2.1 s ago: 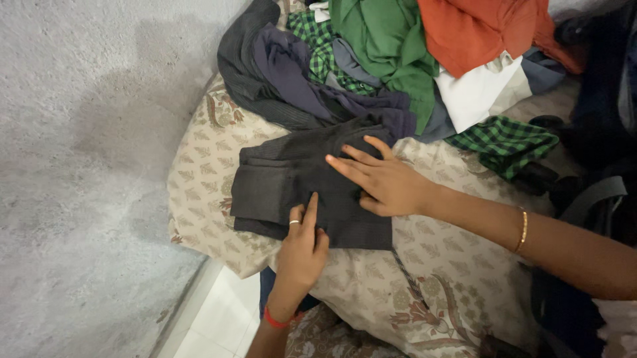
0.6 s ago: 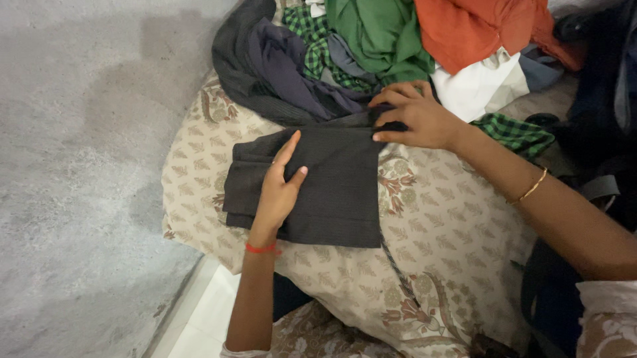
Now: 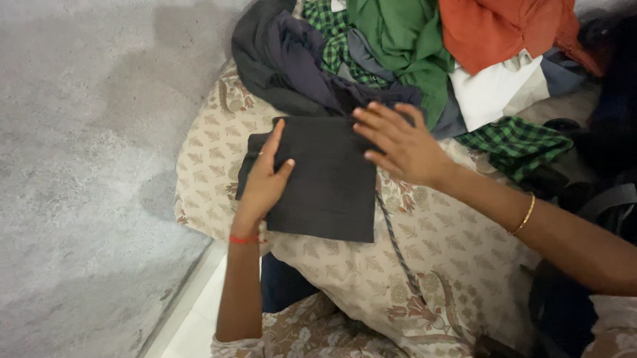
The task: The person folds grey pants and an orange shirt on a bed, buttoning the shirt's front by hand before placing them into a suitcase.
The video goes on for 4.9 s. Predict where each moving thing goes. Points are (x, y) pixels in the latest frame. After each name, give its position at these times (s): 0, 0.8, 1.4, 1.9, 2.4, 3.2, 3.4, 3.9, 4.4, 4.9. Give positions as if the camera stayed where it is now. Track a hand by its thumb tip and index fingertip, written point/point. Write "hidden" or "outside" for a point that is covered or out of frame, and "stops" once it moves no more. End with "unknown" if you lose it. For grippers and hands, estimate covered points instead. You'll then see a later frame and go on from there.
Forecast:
dark grey pants: (318, 179) (311, 182) (315, 178) (316, 177) (317, 181) (318, 181) (357, 183) (360, 182) (361, 186) (332, 182)
left hand: (293, 164)/(280, 122) (286, 162)/(264, 132) (313, 171)/(293, 142) (314, 172)/(295, 143) (284, 152)/(257, 131) (361, 135)/(359, 121) (440, 147)/(454, 134) (384, 124)/(380, 102) (390, 172)/(390, 152) (377, 177)/(384, 159)
right hand: (368, 157)/(358, 126) (356, 183)/(342, 146) (355, 187)/(342, 152) (356, 187)/(344, 152) (364, 142)/(364, 116) (342, 195)/(370, 142) (446, 197)/(457, 167) (467, 196)/(482, 177) (463, 195)/(471, 190) (412, 184)/(427, 168)

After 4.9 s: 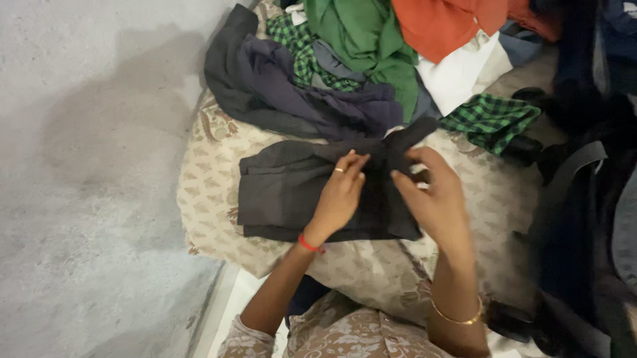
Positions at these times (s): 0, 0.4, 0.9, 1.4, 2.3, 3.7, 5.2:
dark grey pants: (323, 189) (312, 180) (303, 192) (303, 192) (303, 192) (303, 204) (373, 159)
left hand: (364, 174)/(367, 156) (263, 159)/(290, 155) (265, 169)/(259, 155) (255, 176)/(238, 151) (300, 176)/(288, 152) (273, 185)/(257, 190) (330, 133)/(336, 109)
right hand: (396, 175)/(406, 157) (280, 186)/(282, 166) (327, 158)/(318, 150) (319, 145)/(327, 143) (307, 159)/(302, 138) (323, 181)/(335, 144) (421, 148)/(416, 106)

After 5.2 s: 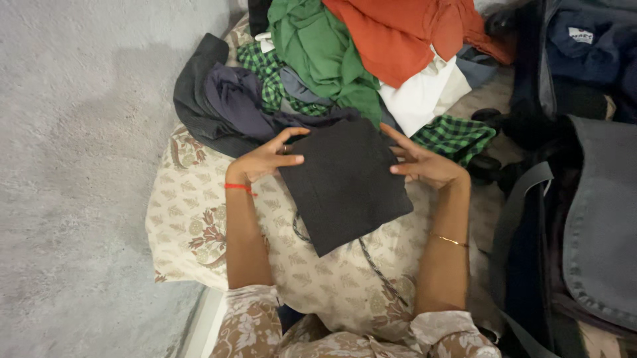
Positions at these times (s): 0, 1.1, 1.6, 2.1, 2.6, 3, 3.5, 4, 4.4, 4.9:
dark grey pants: (345, 184) (362, 157) (365, 158) (364, 158) (369, 155) (369, 151) (370, 149) (370, 150) (378, 137) (447, 121)
left hand: (301, 160)/(307, 136) (315, 159)/(307, 113) (316, 164)/(305, 116) (328, 161)/(317, 110) (333, 157)/(333, 119) (331, 157)/(327, 114) (331, 165)/(321, 111) (322, 173)/(315, 114) (327, 167)/(315, 109) (381, 148)/(375, 84)
right hand: (391, 171)/(385, 130) (404, 164)/(397, 125) (405, 166)/(397, 130) (406, 168)/(398, 130) (411, 165)/(405, 124) (415, 161)/(408, 120) (415, 158)/(410, 117) (414, 151)/(403, 110) (418, 123)/(403, 90) (492, 122)/(479, 75)

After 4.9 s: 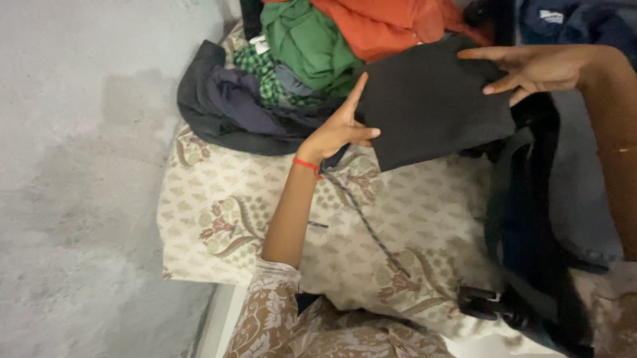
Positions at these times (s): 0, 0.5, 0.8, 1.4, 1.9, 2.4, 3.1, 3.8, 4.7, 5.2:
dark grey pants: (435, 102) outside outside outside outside outside outside (602, 20) stops
orange shirt: (383, 22) (383, 22) (383, 22) (383, 22) (383, 22) (383, 22) (383, 22) (383, 22) (383, 22) outside
left hand: (376, 135)/(364, 75) (474, 76)/(471, 4) (536, 47)/outside (586, 30)/outside (588, 1)/outside outside (621, 26)/outside (581, 30)/(582, 7) (365, 13)/outside (341, 51)/(328, 21)
right hand: (478, 100)/(461, 59) (607, 34)/outside outside outside outside outside outside outside (382, 15)/outside (372, 49)/(368, 42)

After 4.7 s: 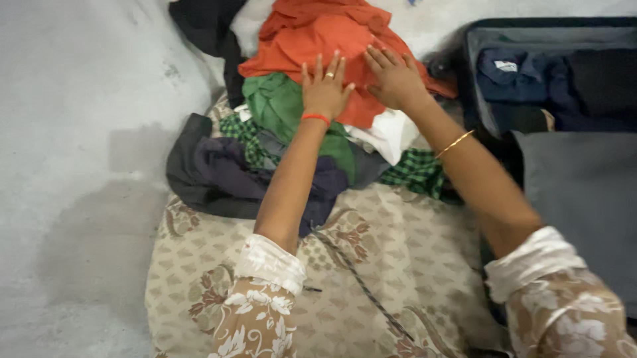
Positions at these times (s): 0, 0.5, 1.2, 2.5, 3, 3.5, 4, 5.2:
orange shirt: (333, 52) (334, 61) (347, 153) (355, 226) (340, 237) (345, 232) (362, 237) (322, 240)
left hand: (352, 87)/(342, 57) (330, 119)/(317, 93) (335, 217)/(327, 213) (309, 188)/(321, 188) (339, 205)/(346, 191) (280, 215)/(282, 183) (347, 197)/(355, 185) (262, 164)/(243, 148)
right hand: (368, 89)/(368, 51) (360, 119)/(355, 112) (358, 162)/(371, 135) (350, 229)/(357, 210) (325, 309)/(323, 288) (428, 204)/(407, 187) (420, 195)/(407, 188) (411, 151)/(405, 163)

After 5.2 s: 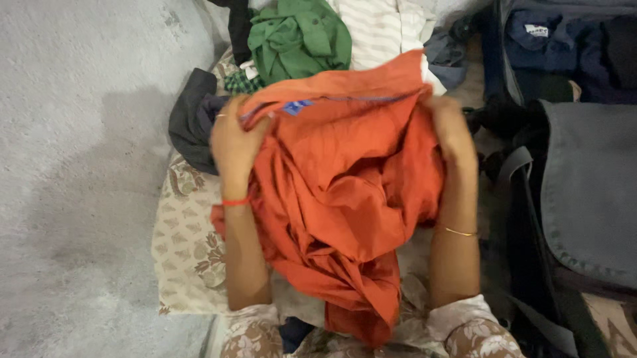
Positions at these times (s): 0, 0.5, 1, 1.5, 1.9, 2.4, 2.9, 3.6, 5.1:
left hand: (270, 118)/(248, 102) (274, 126)/(270, 124) (259, 137)/(247, 134) (251, 94)/(244, 82) (315, 127)/(322, 116) (314, 139)/(312, 131) (314, 122)/(310, 106) (315, 129)/(318, 127) (332, 125)/(323, 115)
right hand: (426, 97)/(418, 111) (404, 109)/(401, 93) (423, 105)/(423, 96) (391, 67)/(391, 57) (354, 122)/(336, 102) (333, 132)/(327, 124) (333, 133)/(324, 126) (337, 129)/(329, 124) (336, 123)/(334, 113)

